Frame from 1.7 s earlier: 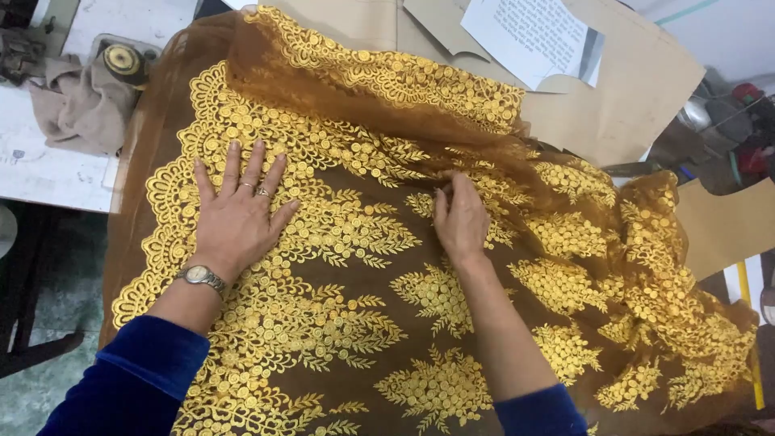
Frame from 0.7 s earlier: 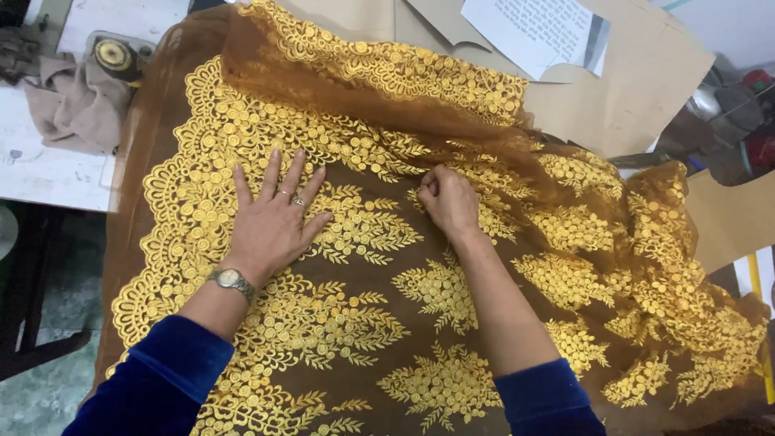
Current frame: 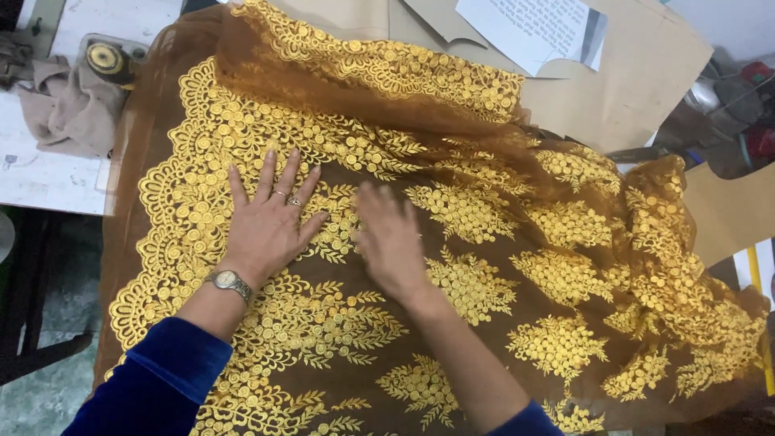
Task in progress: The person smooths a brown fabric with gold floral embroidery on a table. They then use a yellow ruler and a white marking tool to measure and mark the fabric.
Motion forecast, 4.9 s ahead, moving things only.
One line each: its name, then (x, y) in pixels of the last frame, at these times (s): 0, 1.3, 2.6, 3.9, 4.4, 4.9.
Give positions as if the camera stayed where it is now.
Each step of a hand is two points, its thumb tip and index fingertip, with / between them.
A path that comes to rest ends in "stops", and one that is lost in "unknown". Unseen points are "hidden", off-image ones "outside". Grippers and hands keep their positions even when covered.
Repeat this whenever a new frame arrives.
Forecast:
brown fabric with gold floral embroidery: (394, 246) (408, 249) (409, 252) (410, 249) (403, 250) (403, 251)
right hand: (356, 229)/(354, 195) (497, 178)/(504, 166) (509, 89)/(495, 103) (489, 115)/(498, 122) (484, 182)/(474, 172) (498, 158)/(470, 150)

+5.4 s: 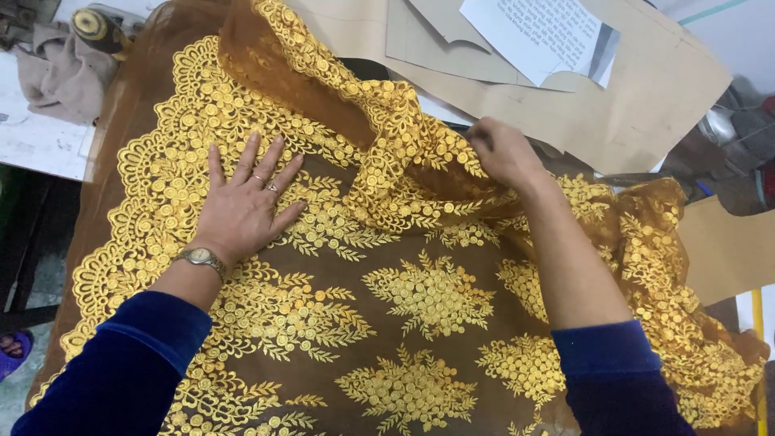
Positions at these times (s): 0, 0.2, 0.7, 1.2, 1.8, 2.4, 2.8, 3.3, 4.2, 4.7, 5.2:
brown fabric with gold floral embroidery: (381, 249) (383, 248) (382, 246) (379, 242) (382, 244) (382, 244) (381, 243) (378, 250) (321, 242) (302, 242) (280, 239)
left hand: (307, 202)/(301, 159) (306, 203)/(302, 160) (303, 202)/(301, 159) (305, 203)/(299, 153) (303, 202)/(299, 160) (304, 201)/(299, 158) (302, 200)/(300, 158) (301, 200)/(300, 156) (218, 197)/(193, 155) (204, 196)/(196, 162) (185, 211)/(178, 189)
right hand: (471, 147)/(464, 139) (416, 155)/(433, 120) (419, 208)/(420, 203) outside (391, 166)/(370, 153) (345, 218)/(353, 182) (314, 210)/(322, 172) (357, 211)/(371, 180) (281, 209)/(294, 169) (274, 208)/(286, 165) (251, 201)/(265, 168)

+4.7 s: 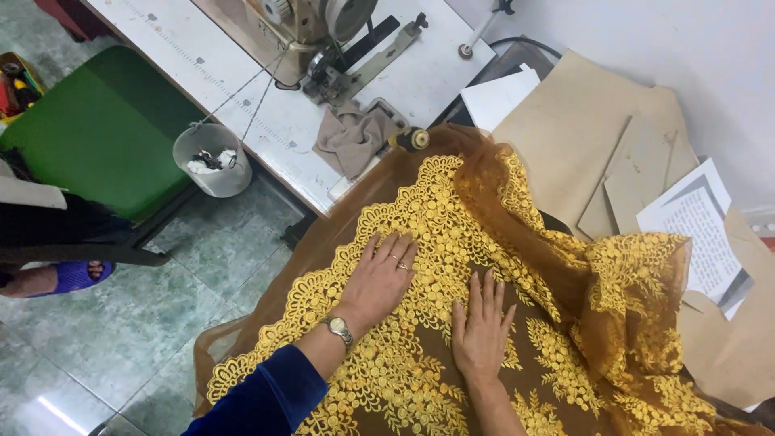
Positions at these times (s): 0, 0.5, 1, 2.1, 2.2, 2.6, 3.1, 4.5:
brown fabric with gold floral embroidery: (472, 345) (468, 338) (461, 337) (453, 336) (451, 339) (448, 340) (452, 340) (456, 359)
left hand: (416, 273)/(417, 243) (403, 279)/(399, 258) (383, 254)/(383, 226) (394, 301)/(391, 247) (398, 296)/(389, 245) (384, 318)/(380, 271) (354, 356)/(342, 308) (330, 376)/(320, 331)
right hand: (455, 304)/(474, 274) (454, 296)/(469, 274) (416, 252)/(407, 246) (415, 210)/(411, 198) (397, 222)/(391, 204) (383, 238)/(387, 208) (353, 262)/(364, 222) (351, 270)/(363, 228)

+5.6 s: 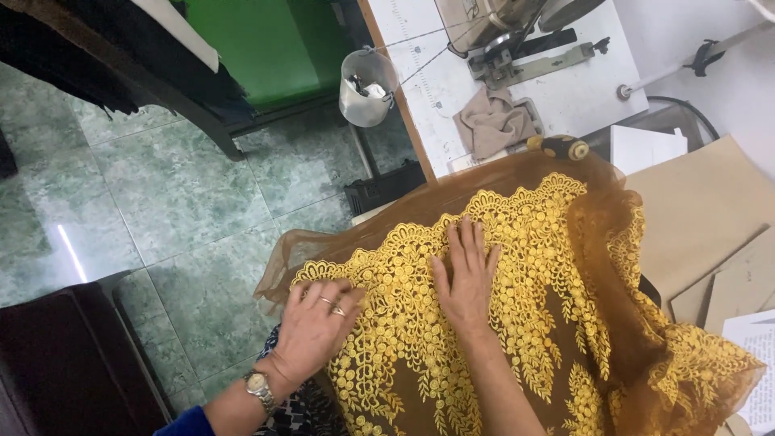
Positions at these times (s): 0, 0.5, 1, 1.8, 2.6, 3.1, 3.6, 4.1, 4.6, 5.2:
left hand: (361, 311)/(362, 287) (322, 301)/(350, 282) (335, 299)/(347, 282) (323, 306)/(323, 291) (351, 314)/(354, 297) (421, 326)/(429, 275) (418, 324)/(427, 272) (418, 324)/(424, 272) (419, 324)/(426, 273) (421, 297)/(421, 256)
right hand: (435, 258)/(450, 224) (431, 260)/(446, 226) (423, 265)/(441, 227) (386, 281)/(390, 246) (394, 284)/(398, 246) (485, 254)/(499, 226) (464, 235)/(477, 202) (462, 237)/(475, 205) (466, 237)/(478, 204) (469, 237)/(481, 211)

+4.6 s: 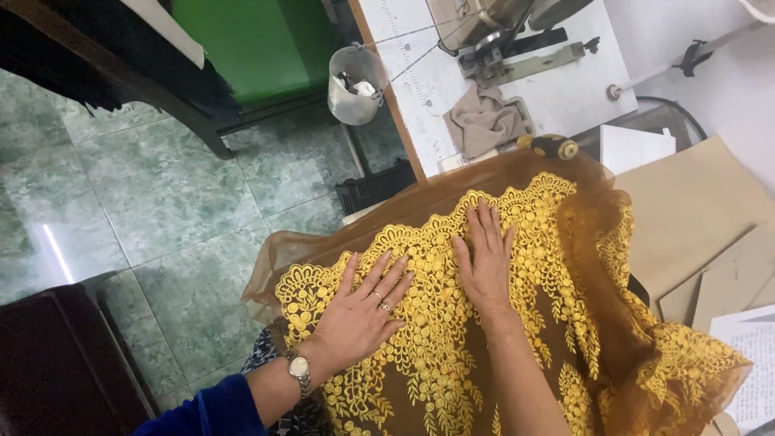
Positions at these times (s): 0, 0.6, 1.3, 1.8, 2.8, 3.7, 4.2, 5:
brown fabric with gold floral embroidery: (515, 354) (517, 353) (515, 351) (517, 352) (508, 347) (515, 401) outside (525, 428)
left hand: (409, 328)/(415, 275) (410, 299)/(411, 258) (412, 297)/(414, 255) (412, 296)/(415, 255) (375, 240)/(388, 222) (438, 324)/(451, 278) (455, 357)/(469, 308) (496, 364)/(509, 324)
right hand: (456, 238)/(468, 205) (460, 238)/(472, 212) (454, 231)/(465, 205) (454, 230)/(465, 205) (479, 198)/(467, 166) outside outside (528, 408)/(551, 389)

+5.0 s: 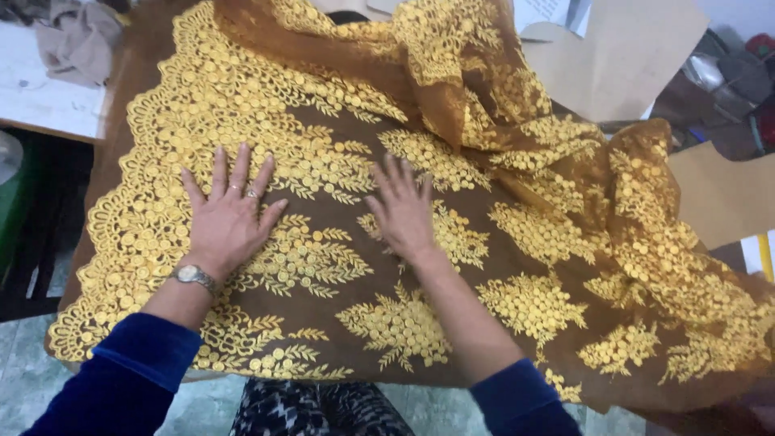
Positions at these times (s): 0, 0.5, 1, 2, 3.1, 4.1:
left hand: (288, 201)/(273, 162) (264, 247)/(246, 197) (260, 264)/(237, 216) (221, 286)/(190, 238) outside/(0, 366) outside
right hand: (365, 198)/(372, 165) (434, 249)/(441, 216) (457, 271)/(469, 240) (479, 322)/(491, 288) (505, 276)/(504, 266) (473, 265)/(471, 256)

